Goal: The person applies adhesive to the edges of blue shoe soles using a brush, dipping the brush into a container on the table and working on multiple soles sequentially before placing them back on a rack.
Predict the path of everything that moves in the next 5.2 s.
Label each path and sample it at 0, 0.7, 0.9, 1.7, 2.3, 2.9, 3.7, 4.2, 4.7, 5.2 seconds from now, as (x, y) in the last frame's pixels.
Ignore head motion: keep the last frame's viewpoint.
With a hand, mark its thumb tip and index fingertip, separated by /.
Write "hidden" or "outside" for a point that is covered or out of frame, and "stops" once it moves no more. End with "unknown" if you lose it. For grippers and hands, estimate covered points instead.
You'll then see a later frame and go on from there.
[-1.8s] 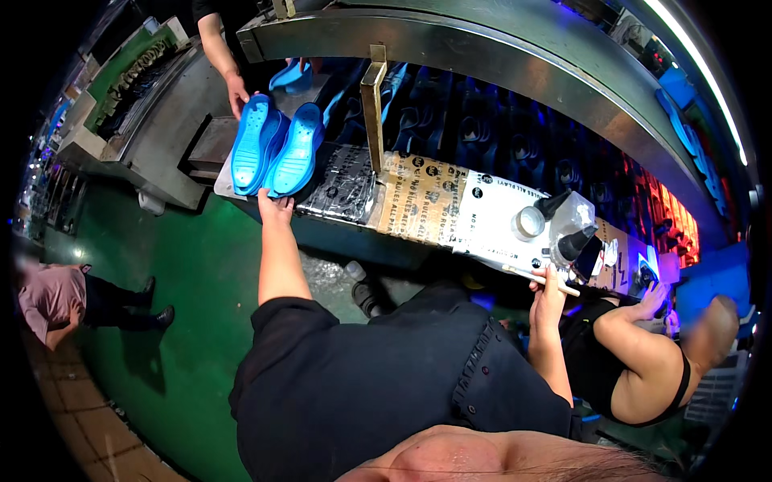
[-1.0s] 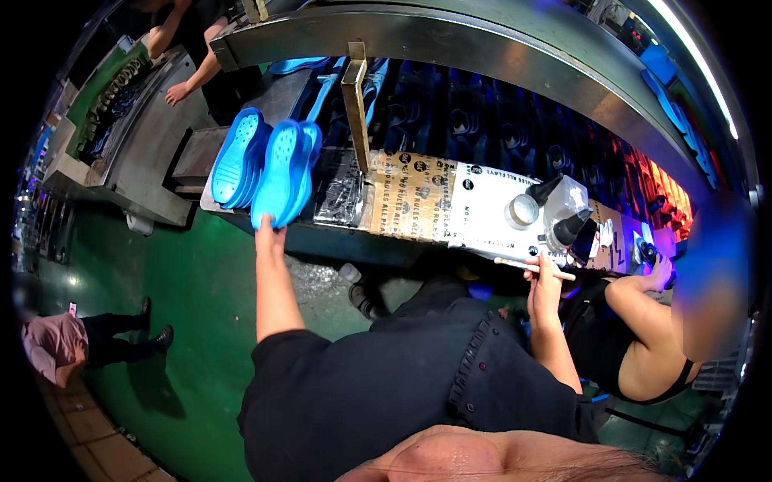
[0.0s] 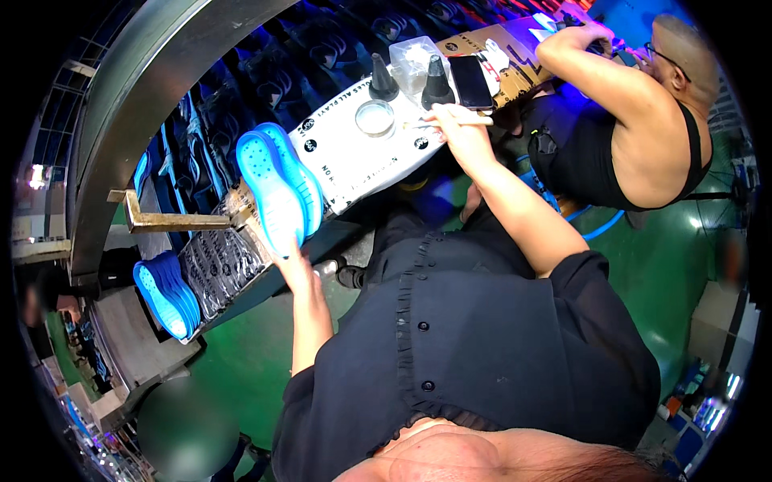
wooden-handled glue brush: (456, 122) (391, 105) (389, 106) (404, 165) (387, 187) (368, 202) (371, 201) (450, 145) (473, 146) (483, 144)
stack of blue shoe soles: (277, 189) (282, 190) (259, 193) (241, 161) (238, 181) (240, 184) (245, 191) (206, 175) (320, 180) (401, 97)
left hand: (289, 236)/(276, 235) (283, 240)/(283, 227) (285, 240)/(273, 221) (316, 197)/(292, 186) (318, 215)/(292, 206) (322, 219)/(290, 205) (326, 219)/(300, 208) (295, 210)/(258, 190) (316, 216)/(326, 210) (376, 205)/(383, 155)
right hand: (438, 110)/(429, 119) (377, 107)/(384, 110) (379, 100)/(385, 106) (378, 159)/(373, 168) (364, 179)/(364, 184) (355, 199)/(354, 199) (353, 199)/(356, 199) (439, 124)/(417, 139) (465, 131)/(451, 131) (477, 126)/(461, 139)

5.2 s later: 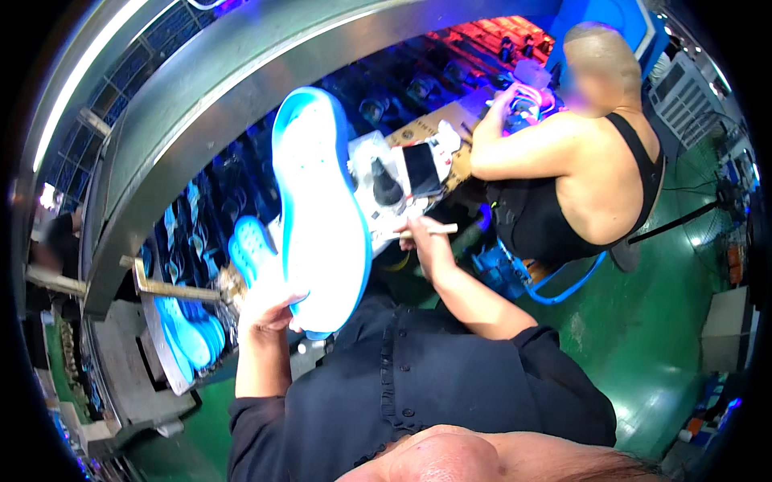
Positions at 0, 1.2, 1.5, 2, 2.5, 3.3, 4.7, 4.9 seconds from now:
wooden-handled glue brush: (419, 233) (373, 242) (376, 249) (363, 254) (377, 253) (336, 294) (317, 302) (331, 303)
stack of blue shoe soles: hidden (189, 324) (192, 321) (244, 351) (227, 289) (226, 297) stops
stack of blue shoe soles: hidden (263, 266) (263, 266) (263, 266) (263, 266) (236, 266) (248, 274) (252, 274)
left hand: (298, 299)/(312, 257) (201, 353)/(204, 357) (210, 345)/(206, 344) (261, 390)/(253, 377) (235, 320)/(211, 320) (282, 311)/(257, 300) (290, 314)/(268, 310) (292, 314)/(269, 311)
right hand: (411, 218)/(399, 230) (368, 225)/(361, 239) (368, 237)/(363, 246) (354, 245)/(349, 256) (369, 242)/(361, 253) (321, 290)/(323, 295) (310, 304)/(315, 302) (312, 304)/(318, 301)

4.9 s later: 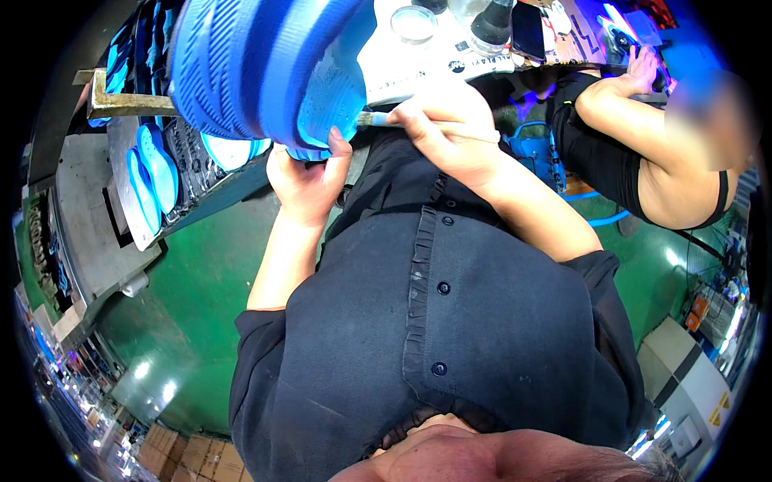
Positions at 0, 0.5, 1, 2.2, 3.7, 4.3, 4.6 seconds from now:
wooden-handled glue brush: (428, 127) (434, 129) (433, 121) (498, 100) (539, 101) (505, 95) (493, 86)
stack of blue shoe soles: (275, 72) (352, 80) (336, 72) (304, 7) hidden hidden hidden
stack of blue shoe soles: hidden hidden hidden hidden (302, 27) (290, 65) (289, 63)
left hand: (339, 131)/(308, 121) (335, 134)/(311, 115) (344, 135)/(311, 114) (369, 102)/(343, 69) (397, 33)/(394, 13) (271, 91)/(253, 88) (272, 88)/(276, 79)
right hand: (398, 121)/(403, 119) (393, 117)/(397, 118) (403, 104)/(408, 109) (467, 78)/(453, 77) (539, 81)/(521, 93) (508, 71)/(489, 87) (490, 72)/(474, 81)

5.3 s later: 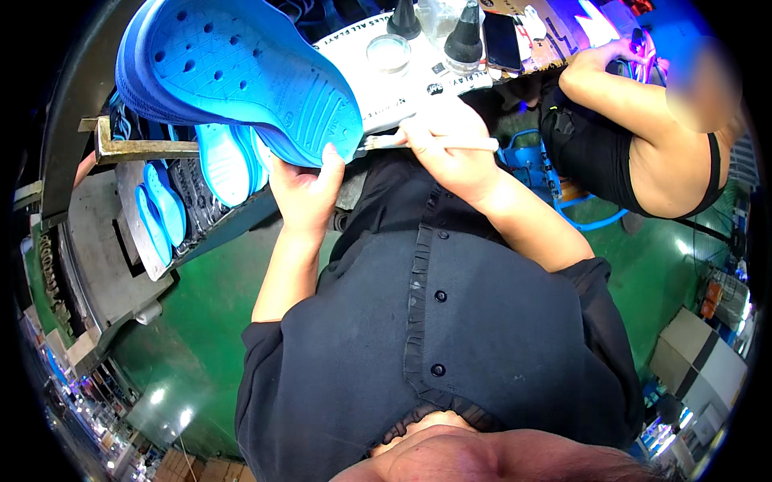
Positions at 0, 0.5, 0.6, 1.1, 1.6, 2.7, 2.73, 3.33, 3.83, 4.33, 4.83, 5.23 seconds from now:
wooden-handled glue brush: (431, 142) (432, 140) (420, 152) (426, 157) (425, 142) (441, 145) (439, 149) (477, 133) (527, 120) (517, 112) (416, 43) (407, 44)
stack of blue shoe soles: (229, 164) (229, 164) (229, 164) (229, 164) (229, 164) (229, 164) (229, 164) (229, 164) (229, 164) (229, 164) (229, 164) (227, 127)
stack of blue shoe soles: (241, 78) (237, 93) (232, 95) (209, 135) (224, 100) (234, 104) (235, 105) (218, 75) hidden hidden hidden hidden
left hand: (334, 148)/(304, 125) (334, 154)/(304, 135) (336, 154)/(308, 138) (328, 147)/(297, 139) (333, 152)/(295, 128) (339, 155)/(303, 130) (340, 155)/(305, 131) (320, 137)/(292, 112) unknown
right hand: (409, 130)/(405, 135) (406, 129)/(404, 129) (396, 145)/(395, 149) (396, 151)/(398, 150) (401, 130)/(396, 136) (421, 132)/(412, 138) (417, 135)/(410, 140) (469, 113)/(455, 127) (523, 101)/(504, 116) (517, 90)/(500, 103) (406, 39)/(407, 45) (394, 40)/(400, 47)

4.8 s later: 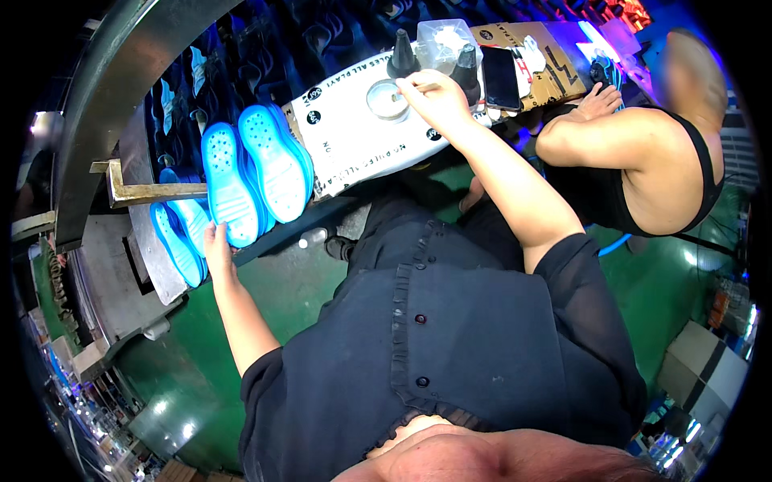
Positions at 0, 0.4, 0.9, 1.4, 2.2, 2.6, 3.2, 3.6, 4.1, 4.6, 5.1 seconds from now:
wooden-handled glue brush: (414, 89) (406, 89) (439, 84) (399, 183) (397, 195) (393, 203) (390, 200) (455, 184) (503, 165) (508, 164) (470, 167)
stack of blue shoe soles: (232, 184) (238, 188) (236, 164) (243, 137) (249, 147) (251, 152) (258, 157) (229, 136) outside hidden hidden
left hand: (224, 223)/(220, 219) (233, 224)/(236, 222) (287, 199)/(266, 188) (316, 191)/(290, 176) (318, 207)/(292, 188) (319, 207)/(302, 197) (322, 208)/(310, 204) (313, 207)/(287, 188) outside (417, 74)/(418, 48) (265, 182)/(250, 174)
right hand: (404, 86)/(406, 91) (393, 86)/(399, 92) (431, 70)/(419, 80) (377, 174)/(373, 176) (374, 188)/(373, 189) (370, 197)/(370, 199) (366, 196)/(368, 195) (419, 168)/(415, 175) (500, 146)/(483, 158) (508, 148)/(492, 158) (464, 151)/(448, 164)

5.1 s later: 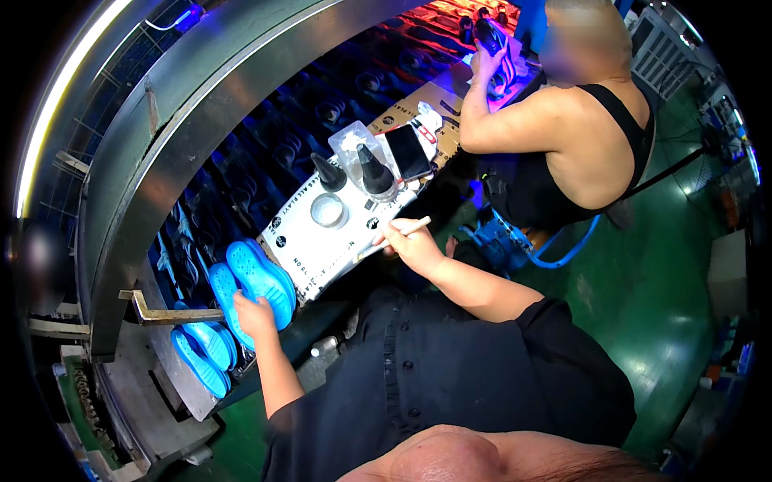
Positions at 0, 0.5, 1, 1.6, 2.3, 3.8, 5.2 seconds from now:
wooden-handled glue brush: (394, 236) (380, 245) (353, 267) (347, 277) (349, 288) (413, 236) (388, 243)
stack of blue shoe soles: (262, 283) (260, 284) (232, 270) (235, 265) (234, 271) (289, 205) hidden
left hand: (259, 301)/(246, 297) (258, 306)/(263, 302) (298, 294)/(279, 286) (302, 297)/(283, 287) (305, 298)/(291, 294) (307, 263)/(291, 222) (242, 325)/(241, 319)
right hand: (383, 227)/(378, 242) (372, 232)/(369, 246) (338, 262)/(339, 269) (330, 274)/(335, 277) (335, 287)/(341, 287) (403, 222)/(398, 238) (382, 228)/(377, 241)

